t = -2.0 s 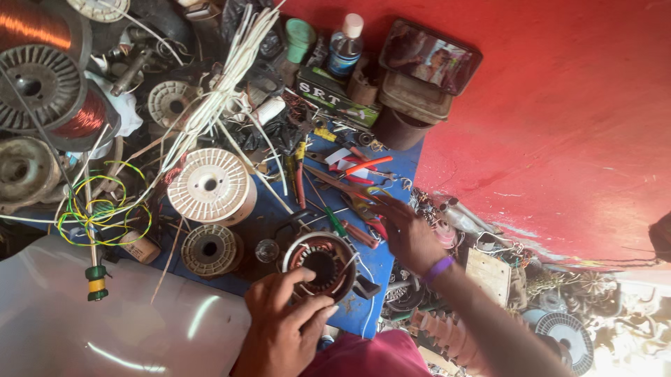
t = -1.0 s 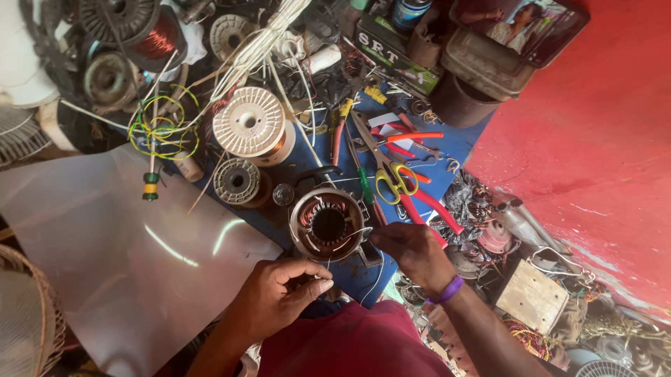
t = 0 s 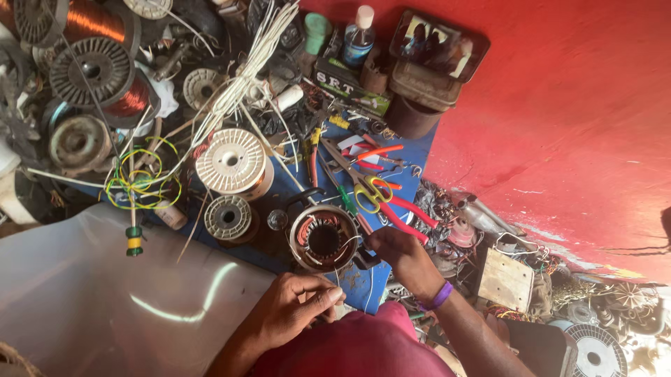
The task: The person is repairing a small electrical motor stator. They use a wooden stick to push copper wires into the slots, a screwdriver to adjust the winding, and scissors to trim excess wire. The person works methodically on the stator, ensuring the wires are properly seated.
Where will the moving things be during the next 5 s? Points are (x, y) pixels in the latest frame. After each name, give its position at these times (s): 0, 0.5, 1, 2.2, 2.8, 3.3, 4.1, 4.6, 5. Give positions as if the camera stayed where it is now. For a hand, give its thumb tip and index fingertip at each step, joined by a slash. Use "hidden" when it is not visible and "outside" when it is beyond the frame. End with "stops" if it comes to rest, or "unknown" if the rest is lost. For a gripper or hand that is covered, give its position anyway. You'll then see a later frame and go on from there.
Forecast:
thin white binding thread: (344, 258) (344, 257) (335, 265) (327, 263) (327, 273) (336, 270) (334, 269) stops
left hand: (336, 293)/(339, 305) (332, 293)/(338, 304) (332, 270)/(340, 298) (326, 276)/(327, 281) (334, 286)/(331, 291) (342, 291)/(338, 293) (339, 291)/(339, 289) (333, 284)/(336, 286) (333, 286)/(332, 294)
right hand: (373, 241)/(368, 243) (367, 247)/(364, 247) (347, 308)/(333, 294) (356, 280)/(347, 282) (377, 238)/(395, 213) (384, 80)/(421, 23) (383, 82)/(419, 25) (339, 264)/(343, 265) (337, 266)/(341, 294)

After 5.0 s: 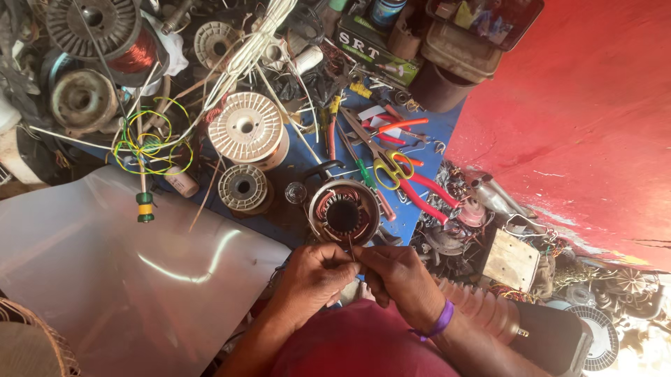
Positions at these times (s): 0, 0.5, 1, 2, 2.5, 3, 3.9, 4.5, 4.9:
thin white binding thread: (351, 249) (338, 235) (350, 238) (354, 235) (361, 227) (360, 234) (355, 230) (351, 245) (350, 235)
left hand: (356, 267)/(353, 274) (335, 249)/(330, 252) (338, 230)/(330, 236) (343, 253)/(347, 238) (354, 228)/(345, 245) (349, 222)/(338, 226) (335, 229)/(329, 221) (354, 231)/(354, 244) (342, 248)/(343, 238)
right hand: (360, 246)/(363, 274) (366, 247)/(365, 243) (366, 243)/(370, 236) (358, 221)/(352, 217) (367, 214)/(366, 202) (380, 238)/(374, 236) (374, 229)/(375, 231) (359, 245)/(355, 240) (346, 217)/(344, 213)

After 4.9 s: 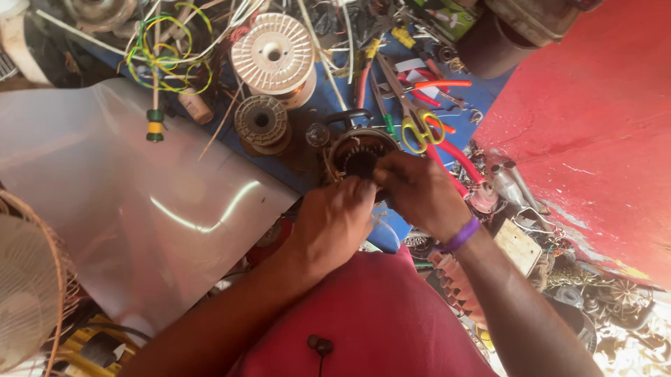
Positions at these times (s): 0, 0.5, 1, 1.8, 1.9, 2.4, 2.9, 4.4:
yellow-handled scissors: (410, 110) (410, 110) (410, 110) (410, 110) (410, 110) (410, 110) (410, 110) (418, 245)
left hand: (364, 203)/(367, 193) (378, 181)/(376, 185) (379, 178)/(371, 177) (369, 174)/(357, 176) (361, 175)/(352, 176) (366, 175)/(348, 173) (367, 180)/(348, 177) (370, 197)/(367, 192)
right hand: (376, 171)/(373, 167) (384, 201)/(385, 182) (403, 200)/(404, 193) (393, 201)/(391, 194) (399, 209)/(392, 205) (391, 191)/(386, 192) (384, 199)/(382, 201) (460, 247)/(410, 268)

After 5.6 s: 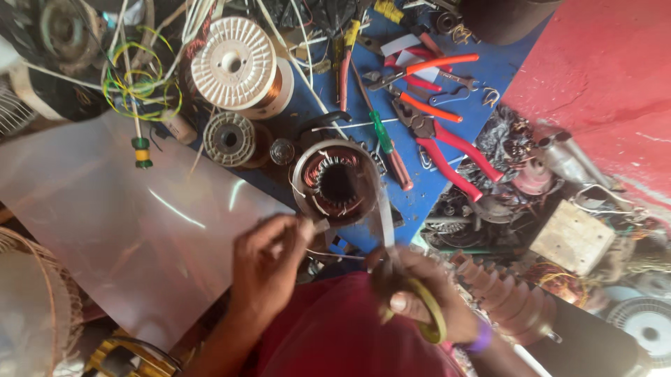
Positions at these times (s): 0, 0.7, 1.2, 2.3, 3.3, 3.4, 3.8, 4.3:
motor stator with copper windings: (335, 182) (335, 182) (335, 182) (335, 182) (326, 189) (328, 187) (315, 198) (315, 198)
yellow-handled scissors: (394, 262) (396, 117) (402, 120) stops
left hand: (312, 221)/(316, 226) (355, 205)/(350, 211) (352, 214)/(352, 210) (323, 232)/(324, 211) (306, 187)/(295, 143) (310, 174)/(298, 142) (355, 313)/(368, 314) (246, 328)/(262, 328)
right hand: (397, 303)/(373, 278) (395, 154)/(396, 128) (379, 224)/(363, 203) (365, 248)/(357, 204) (334, 172)/(337, 140) (337, 168)/(341, 134) (412, 217)/(419, 198) (330, 307)/(329, 306)

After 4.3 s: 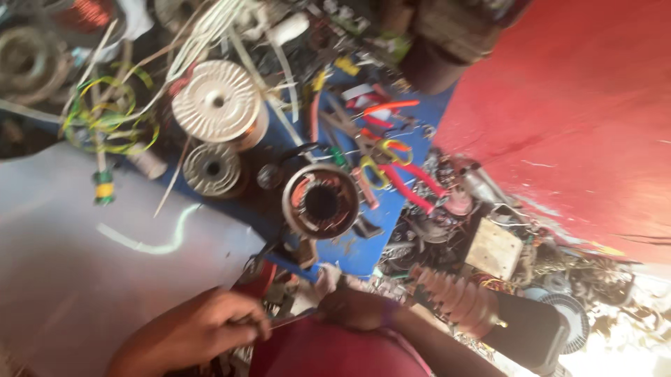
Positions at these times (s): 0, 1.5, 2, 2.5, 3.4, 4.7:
motor stator with copper windings: (320, 201) (320, 195) (296, 230) (305, 252) (333, 214) (325, 208)
left hand: (251, 338)/(265, 338) (269, 175)/(274, 152) (236, 189)/(242, 234) (285, 191)/(252, 217) (329, 154)/(294, 180) (301, 212)/(300, 200)
right hand: (317, 318)/(314, 318) (353, 228)/(370, 200) (368, 198)/(357, 207) (341, 267)/(329, 253) (363, 243)/(346, 243) (328, 202)/(328, 185)

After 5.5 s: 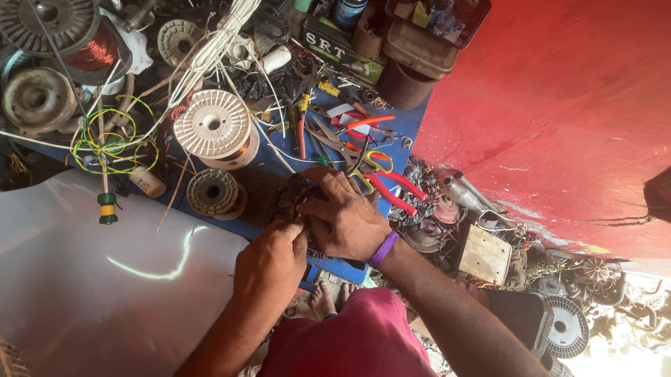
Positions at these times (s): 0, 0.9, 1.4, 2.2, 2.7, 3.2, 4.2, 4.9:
green-handled screwdriver: (324, 160) (324, 160) (324, 160) (324, 160) (329, 156) (385, 136) (372, 231) (365, 218)
left hand: (304, 236)/(298, 233) (313, 231)/(299, 230) (305, 227)/(302, 222) (309, 222)/(301, 212) (309, 224)/(304, 216) (307, 220)/(300, 213) (299, 221)/(293, 215) (298, 219)/(291, 217)
right hand: (313, 222)/(301, 209) (314, 213)/(299, 198) (306, 209)/(305, 196) (369, 170)/(370, 152) (318, 170)/(329, 150) (387, 149)/(394, 152) (387, 259)/(377, 229) (391, 247)/(369, 218)

